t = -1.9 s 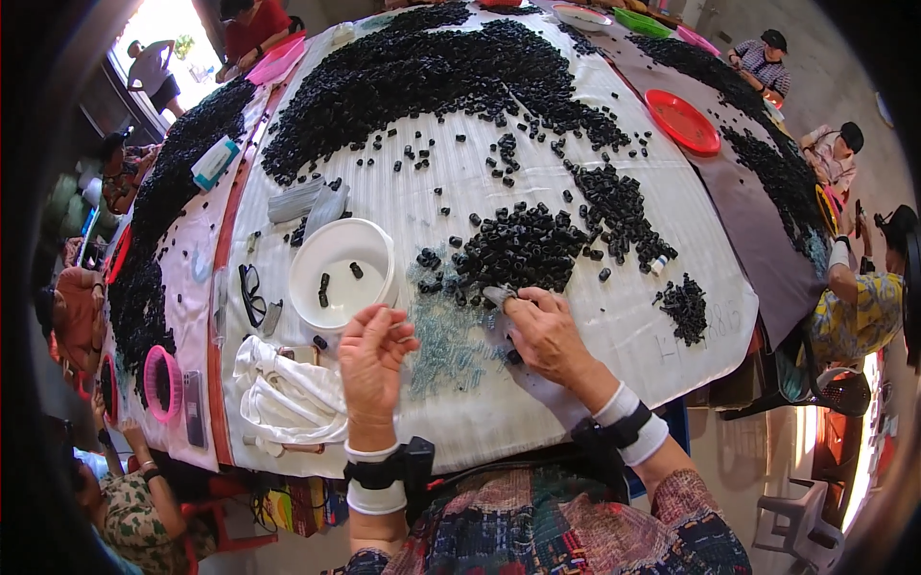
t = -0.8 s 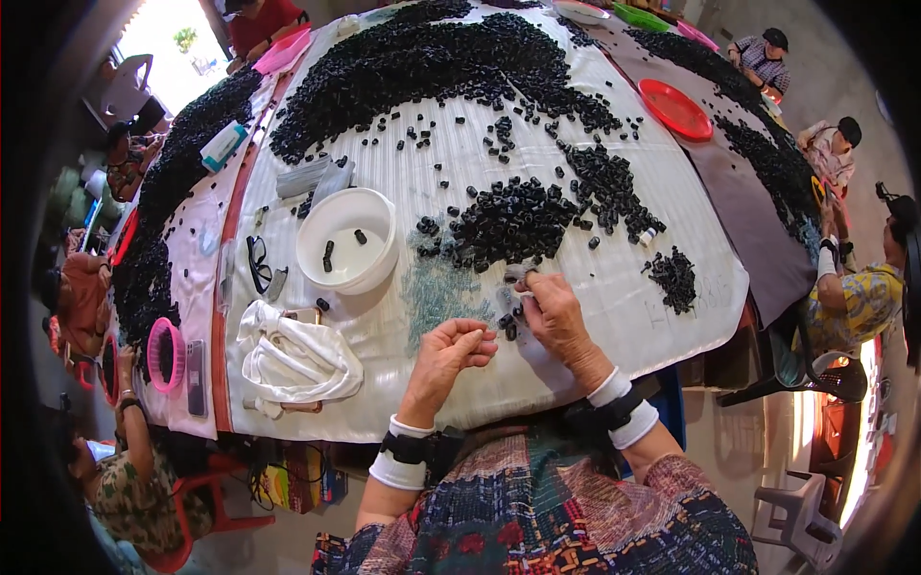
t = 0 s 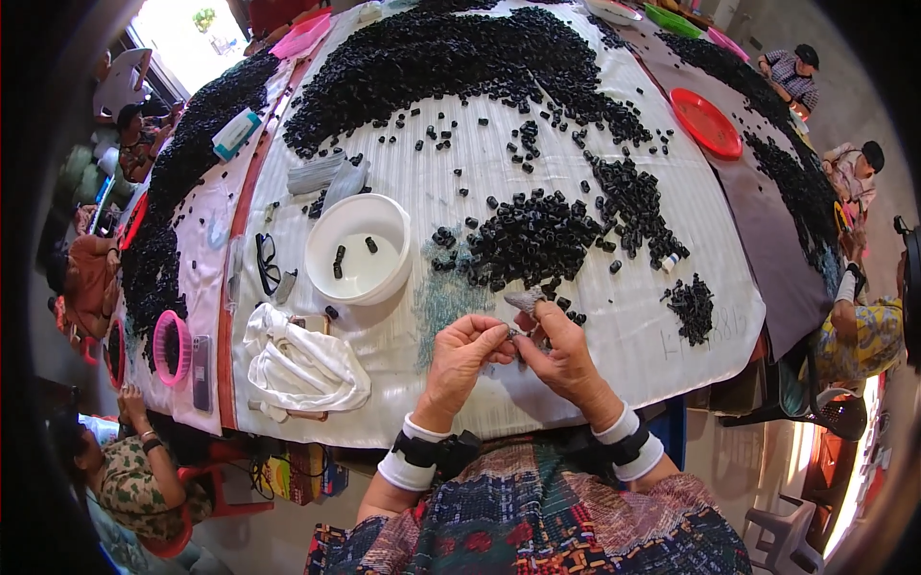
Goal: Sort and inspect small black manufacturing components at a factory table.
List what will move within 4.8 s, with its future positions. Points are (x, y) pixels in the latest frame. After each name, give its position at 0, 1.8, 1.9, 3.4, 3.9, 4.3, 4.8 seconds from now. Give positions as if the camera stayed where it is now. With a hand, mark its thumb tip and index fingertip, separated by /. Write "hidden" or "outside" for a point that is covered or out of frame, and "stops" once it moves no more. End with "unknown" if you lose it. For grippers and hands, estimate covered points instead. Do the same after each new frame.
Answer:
left hand: (499, 327)/(504, 327) (509, 329)/(510, 328) (508, 329)/(509, 329) (478, 332)/(485, 329) (490, 334)/(495, 330) (497, 333)/(501, 328) (502, 333)/(506, 330)

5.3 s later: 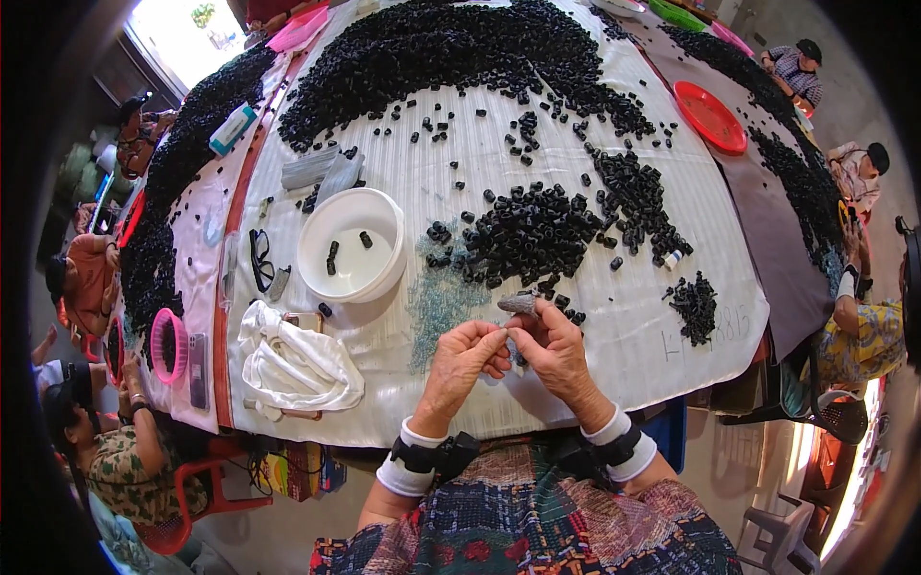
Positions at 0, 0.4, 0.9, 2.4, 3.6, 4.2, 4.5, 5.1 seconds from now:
small black cylindrical component: hidden hidden hidden hidden (521, 344) (518, 339) (515, 335) (499, 337)
left hand: (499, 330)/(506, 336) (499, 332)/(507, 347) (493, 325)/(504, 354) (489, 324)/(494, 343) (504, 352)/(501, 346) (498, 346)/(496, 348) (501, 340)/(503, 342) (467, 326)/(477, 324)
right hand: (515, 330)/(513, 307) (514, 325)/(511, 305) (511, 325)/(510, 306) (518, 328)/(519, 310) (536, 343)/(535, 326) (522, 347)/(520, 324) (519, 346)/(518, 320) (562, 325)/(562, 309)

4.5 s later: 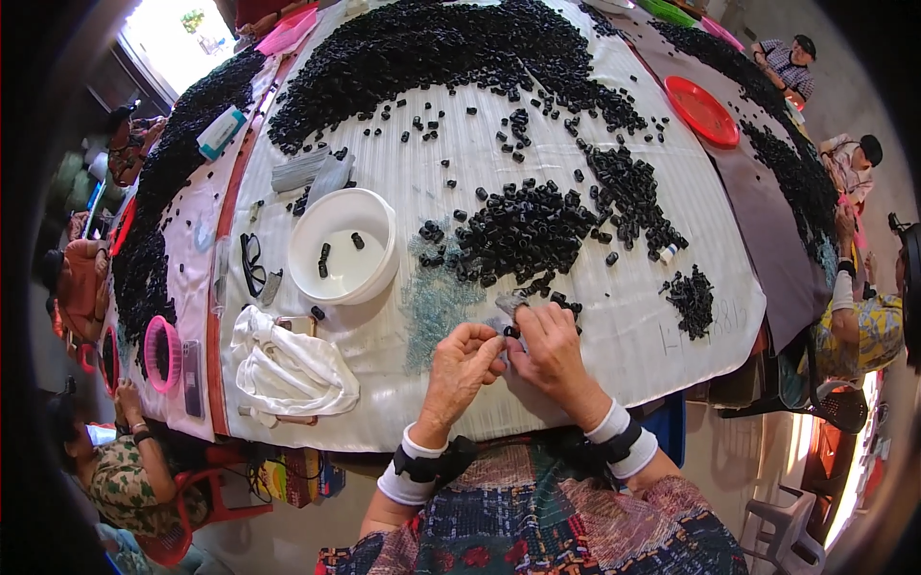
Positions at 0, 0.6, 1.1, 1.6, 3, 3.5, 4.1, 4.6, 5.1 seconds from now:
small black cylindrical component: (511, 332) (495, 335) (482, 338) (506, 345) (514, 346) (514, 346) (512, 346) (508, 345) (491, 339)
left hand: (497, 338)/(499, 339) (463, 324)/(472, 322) (479, 343)/(485, 330) (508, 353)/(504, 342) (514, 352)/(515, 340) (512, 355)/(511, 342) (510, 357)/(506, 342) (505, 356)/(503, 342) (490, 348)/(488, 337)
right hand: (515, 343)/(514, 317) (558, 321)/(558, 304) (535, 346)/(525, 328) (526, 348)/(519, 328) (534, 347)/(528, 328) (524, 345)/(523, 319) (528, 343)/(527, 328) (535, 344)/(529, 323) (579, 321)/(577, 300)

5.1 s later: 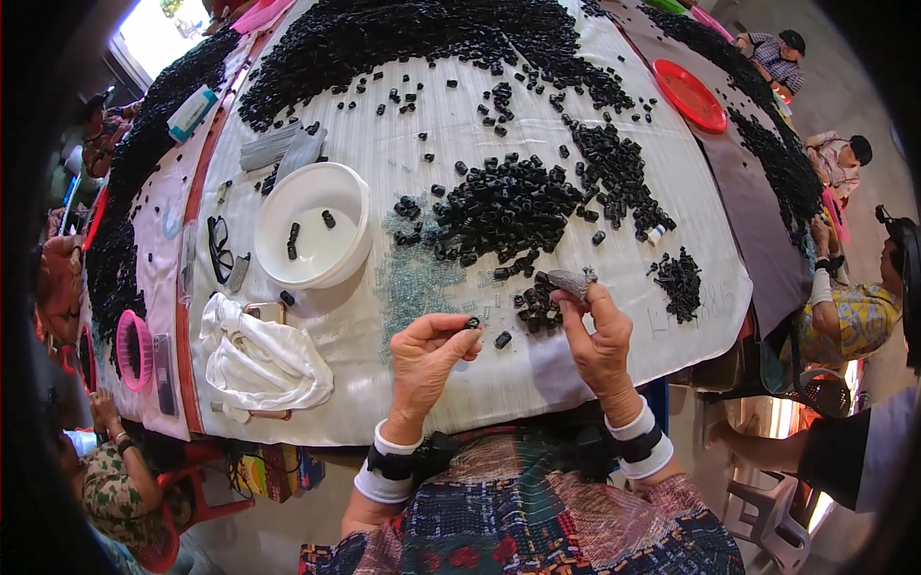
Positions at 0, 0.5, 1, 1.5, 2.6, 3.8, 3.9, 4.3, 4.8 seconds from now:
small black cylindrical component: (472, 323) (478, 327) (473, 328) (470, 328) (509, 338) (503, 335) (501, 336) hidden hidden
left hand: (471, 333)/(469, 321) (478, 336)/(474, 325) (473, 335)/(469, 325) (470, 337)/(467, 326) (507, 349)/(504, 335) (496, 339)/(498, 339) (495, 339)/(497, 339) (494, 344)/(496, 344) (488, 337)/(489, 335)
right hand: (565, 304)/(564, 282) (541, 325)/(539, 314) (527, 316)/(522, 297) (521, 320)/(513, 300) (523, 330)/(525, 308) (505, 356)/(517, 318) (499, 360)/(512, 321) (491, 361)/(508, 336) (489, 352)/(504, 323)

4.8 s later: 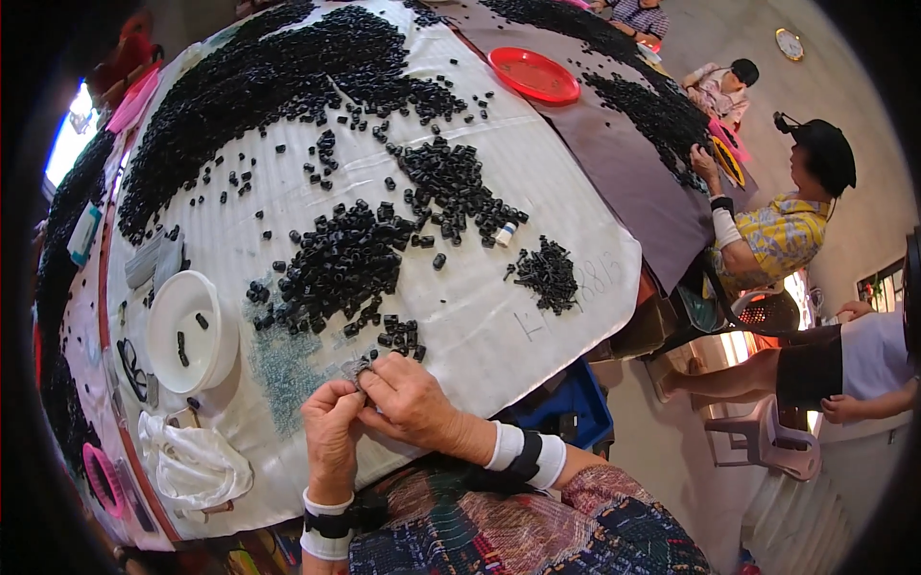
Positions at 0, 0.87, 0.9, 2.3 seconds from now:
small black cylindrical component: hidden (376, 383) (375, 384) (249, 359)
left hand: (358, 393)/(359, 392) (359, 384)/(369, 384) (359, 385)/(369, 384) (244, 368)/(254, 363)
right hand: (362, 408)/(364, 379) (377, 395)/(383, 371) (376, 395)/(383, 373) (420, 339)/(425, 319)

